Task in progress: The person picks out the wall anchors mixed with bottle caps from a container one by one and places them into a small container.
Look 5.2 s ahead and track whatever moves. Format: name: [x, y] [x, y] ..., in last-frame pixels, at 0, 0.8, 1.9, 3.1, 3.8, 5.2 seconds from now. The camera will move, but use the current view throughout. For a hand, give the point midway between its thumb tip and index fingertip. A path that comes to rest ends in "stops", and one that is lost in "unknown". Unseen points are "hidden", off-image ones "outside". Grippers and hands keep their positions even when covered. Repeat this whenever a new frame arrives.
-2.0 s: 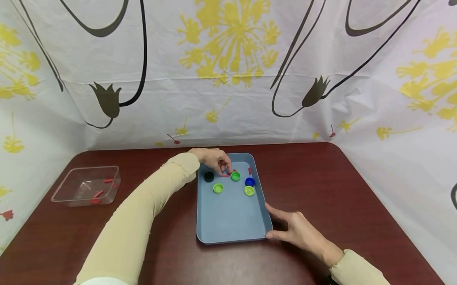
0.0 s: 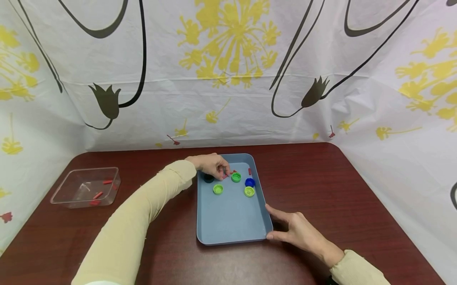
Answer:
red wall anchor: [225, 176] [225, 170] [129, 160] hidden [92, 193] [92, 193]
left hand: [230, 179] [230, 171] [135, 164] [184, 157] [224, 161] [234, 167]

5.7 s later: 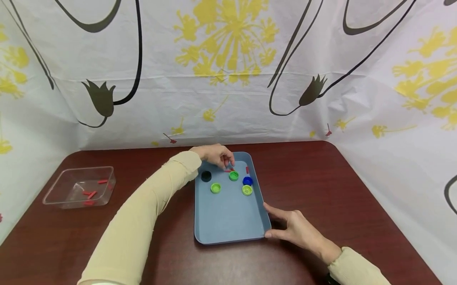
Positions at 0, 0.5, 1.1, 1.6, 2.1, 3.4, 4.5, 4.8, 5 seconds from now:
red wall anchor: [228, 170] [228, 170] [228, 170] [227, 171] [228, 170] [227, 163] [90, 174] [85, 193] [85, 193]
left hand: [233, 168] [232, 170] [233, 172] [232, 173] [232, 174] [231, 165] [97, 176] [95, 181] [106, 174]

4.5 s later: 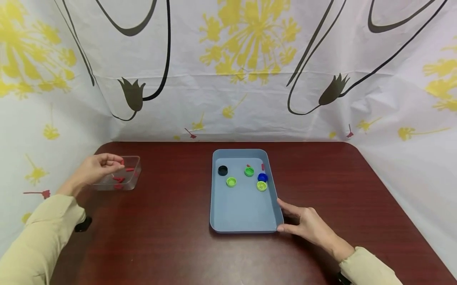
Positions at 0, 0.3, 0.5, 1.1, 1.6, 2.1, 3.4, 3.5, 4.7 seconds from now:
red wall anchor: [122, 162] [118, 178] [118, 178] [118, 178] [118, 178] hidden hidden hidden hidden
left hand: [127, 164] [125, 169] [134, 163] [235, 141] [247, 153] [250, 159] [256, 171] stops

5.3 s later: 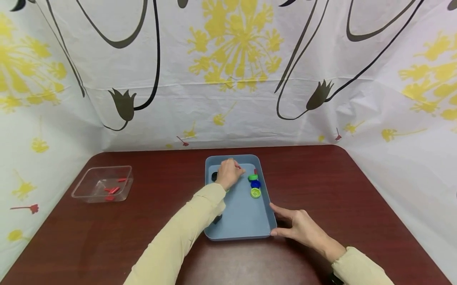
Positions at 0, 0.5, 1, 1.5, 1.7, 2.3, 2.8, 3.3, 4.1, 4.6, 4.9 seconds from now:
red wall anchor: [239, 168] [227, 160] [183, 159] [131, 164] [122, 169] hidden hidden hidden hidden hidden hidden
left hand: [246, 170] [234, 161] [189, 159] [139, 163] [128, 168] [118, 177] [162, 158] [239, 152] [257, 165] [259, 169] [259, 171]

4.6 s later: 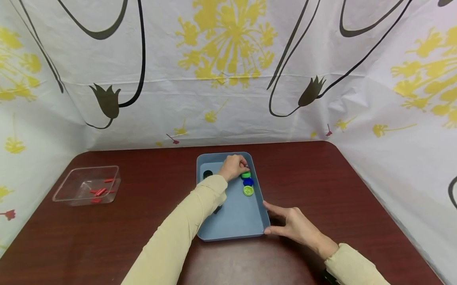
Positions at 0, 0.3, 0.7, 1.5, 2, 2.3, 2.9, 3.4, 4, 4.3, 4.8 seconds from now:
red wall anchor: [248, 169] [247, 169] [248, 169] [247, 170] [247, 170] [247, 169] [240, 165] [235, 161] [221, 155] [200, 156] [143, 157]
left hand: [252, 167] [252, 169] [252, 169] [252, 169] [252, 170] [251, 170] [246, 165] [241, 161] [227, 156] [205, 156] [150, 157]

